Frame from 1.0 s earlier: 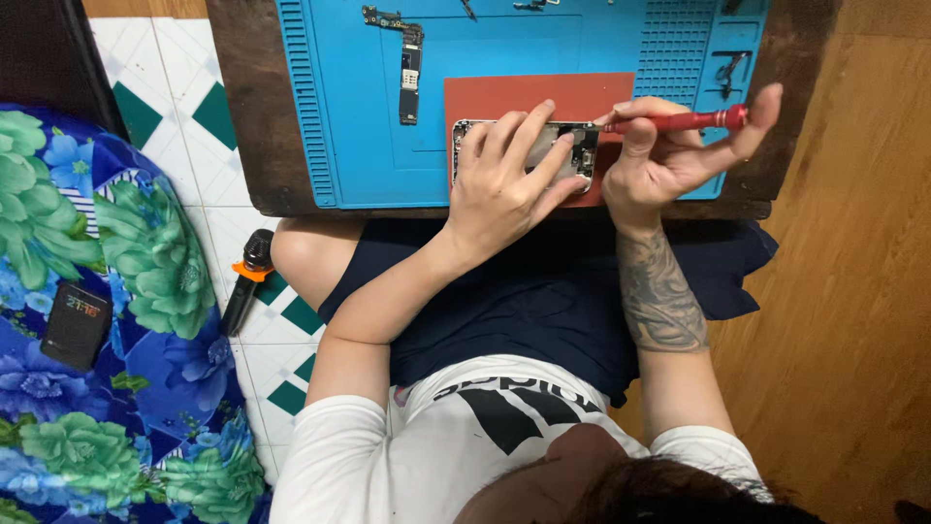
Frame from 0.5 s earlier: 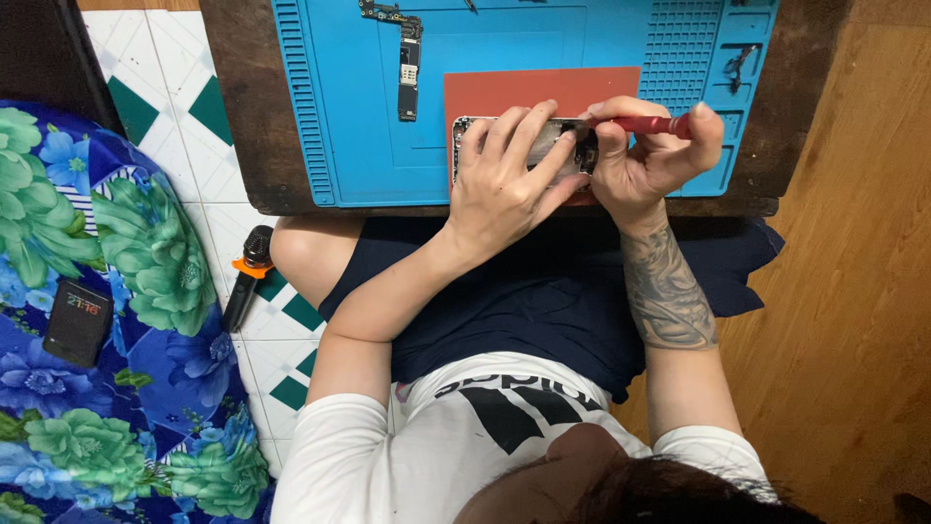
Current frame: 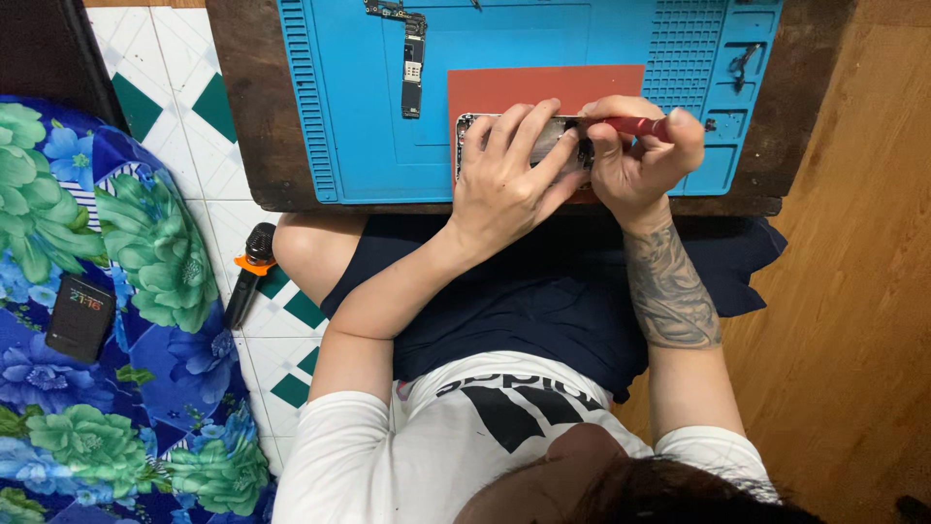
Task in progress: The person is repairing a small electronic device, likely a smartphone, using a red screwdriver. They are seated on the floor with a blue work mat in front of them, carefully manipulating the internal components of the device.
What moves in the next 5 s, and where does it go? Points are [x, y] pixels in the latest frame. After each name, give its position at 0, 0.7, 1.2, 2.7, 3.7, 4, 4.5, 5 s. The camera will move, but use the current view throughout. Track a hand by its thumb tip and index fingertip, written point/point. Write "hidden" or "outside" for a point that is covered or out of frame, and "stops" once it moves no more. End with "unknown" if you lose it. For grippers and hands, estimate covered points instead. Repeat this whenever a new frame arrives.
red screwdriver: [631, 125] [607, 106] [611, 105] [611, 109] stops
right hand: [600, 140]/[668, 121] [586, 130]/[613, 98] [583, 118]/[629, 94] [589, 119]/[627, 96] [591, 129]/[618, 103] [593, 124]/[628, 104] [592, 119]/[621, 100] [576, 131]/[630, 96]

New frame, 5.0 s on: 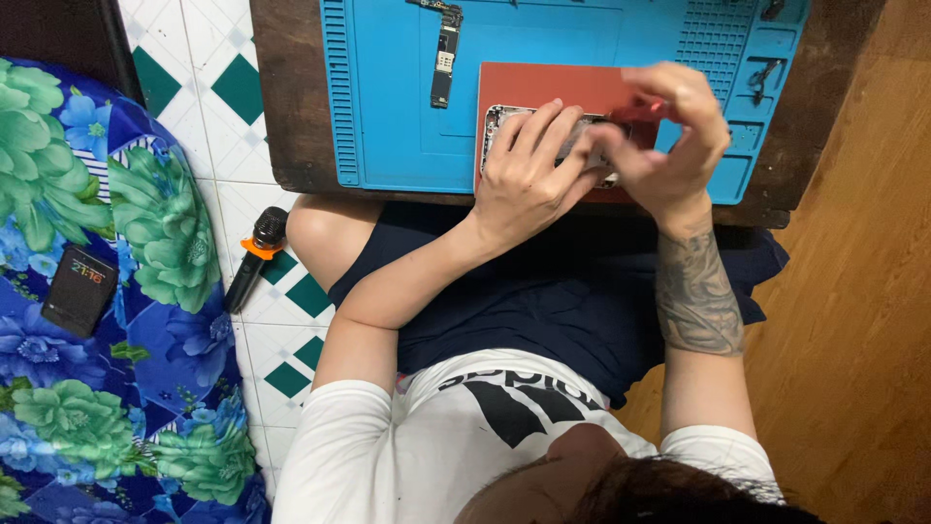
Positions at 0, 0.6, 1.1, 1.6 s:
right hand: [606, 129]/[664, 97] [608, 133]/[676, 90] [618, 130]/[679, 82] [638, 125]/[683, 84]

